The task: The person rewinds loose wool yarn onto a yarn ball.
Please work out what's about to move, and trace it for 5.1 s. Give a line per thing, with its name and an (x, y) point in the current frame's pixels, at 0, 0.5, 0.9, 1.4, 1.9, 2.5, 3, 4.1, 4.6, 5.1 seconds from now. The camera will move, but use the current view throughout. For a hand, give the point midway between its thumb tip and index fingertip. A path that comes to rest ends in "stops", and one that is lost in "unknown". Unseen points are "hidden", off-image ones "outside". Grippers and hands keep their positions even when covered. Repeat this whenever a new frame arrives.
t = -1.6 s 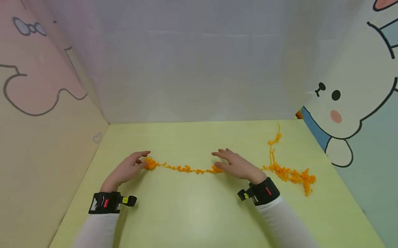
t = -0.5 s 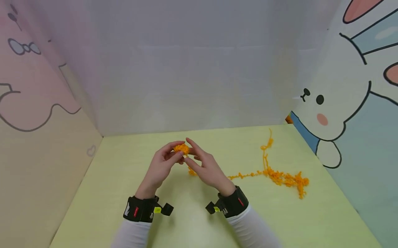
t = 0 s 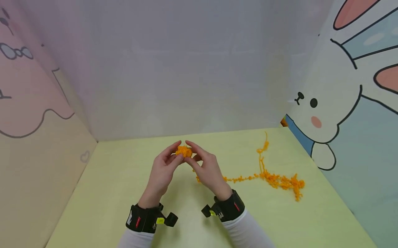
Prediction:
orange yarn ball with trailing strand: (183, 152) (178, 154) (171, 150) (181, 155) (193, 173) (182, 156) (185, 160) (181, 151) (180, 152) (184, 157)
left hand: (182, 150) (178, 153) (170, 150) (182, 158) (193, 175) (180, 157) (185, 162) (178, 152) (179, 152) (185, 158)
right hand: (185, 151) (184, 155) (182, 172) (187, 177) (194, 162) (184, 169) (189, 167) (187, 167) (186, 175) (191, 169)

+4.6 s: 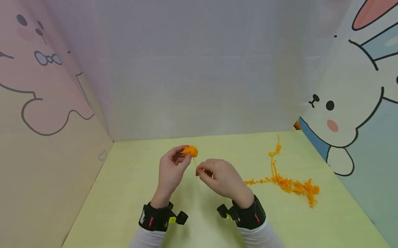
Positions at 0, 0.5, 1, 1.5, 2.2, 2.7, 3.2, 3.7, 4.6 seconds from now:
orange yarn ball with trailing strand: (191, 151) (194, 157) (197, 160) (201, 167) (192, 152) (192, 151) (198, 162) (205, 174) (192, 155)
left hand: (190, 151) (196, 157) (198, 161) (201, 168) (189, 153) (190, 152) (199, 164) (201, 174) (189, 157)
right hand: (197, 173) (202, 168) (207, 161) (209, 155) (195, 169) (196, 173) (203, 164) (205, 161) (197, 174)

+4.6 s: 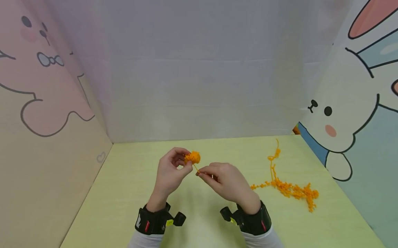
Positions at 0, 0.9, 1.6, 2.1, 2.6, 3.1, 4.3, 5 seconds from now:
orange yarn ball with trailing strand: (193, 158) (205, 178) (195, 158) (191, 157) (196, 164) (200, 169) (194, 158) (201, 161)
left hand: (190, 159) (203, 178) (191, 160) (189, 159) (195, 165) (198, 170) (190, 158) (200, 163)
right hand: (198, 176) (206, 165) (198, 174) (199, 175) (206, 166) (209, 164) (196, 176) (202, 172)

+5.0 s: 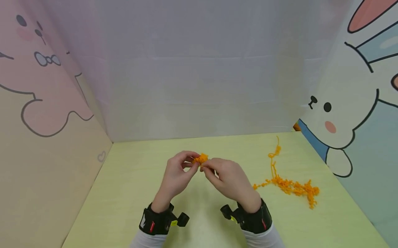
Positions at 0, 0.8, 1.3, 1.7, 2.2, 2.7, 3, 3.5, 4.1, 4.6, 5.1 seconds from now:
orange yarn ball with trailing strand: (201, 159) (207, 174) (196, 161) (192, 155) (196, 162) (204, 182) (197, 165) (192, 156) (201, 173) stops
left hand: (199, 161) (203, 175) (192, 161) (188, 158) (194, 164) (199, 180) (193, 166) (188, 157) (198, 172) (202, 168) (203, 168)
right hand: (202, 170) (207, 163) (198, 176) (197, 176) (208, 164) (204, 165) (200, 172) (199, 175) (204, 168) (205, 162) (204, 162)

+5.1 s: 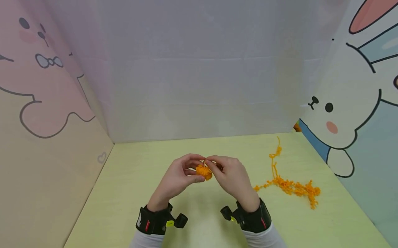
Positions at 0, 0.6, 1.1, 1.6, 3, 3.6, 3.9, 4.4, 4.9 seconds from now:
orange yarn ball with trailing strand: (204, 172) (200, 165) (191, 154) (189, 153) (206, 173) (202, 168) (195, 161) (189, 153) (194, 158)
left hand: (204, 168) (199, 165) (191, 155) (189, 153) (205, 174) (200, 169) (194, 162) (188, 155) (193, 159)
right hand: (205, 163) (207, 162) (202, 174) (201, 180) (208, 164) (205, 168) (201, 172) (201, 180) (205, 175)

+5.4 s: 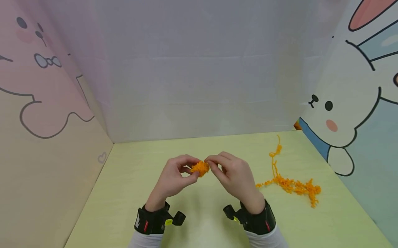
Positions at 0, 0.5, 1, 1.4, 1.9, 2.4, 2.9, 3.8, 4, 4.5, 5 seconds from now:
orange yarn ball with trailing strand: (200, 168) (203, 172) (198, 165) (193, 154) (199, 160) (204, 169) (207, 173) (192, 154) (192, 157) (199, 170) (203, 175)
left hand: (200, 169) (201, 174) (196, 166) (190, 158) (197, 162) (202, 170) (204, 175) (188, 156) (190, 158) (199, 170) (200, 176)
right hand: (207, 164) (207, 163) (202, 170) (197, 178) (203, 170) (206, 163) (208, 163) (199, 177) (200, 176) (205, 167) (204, 166)

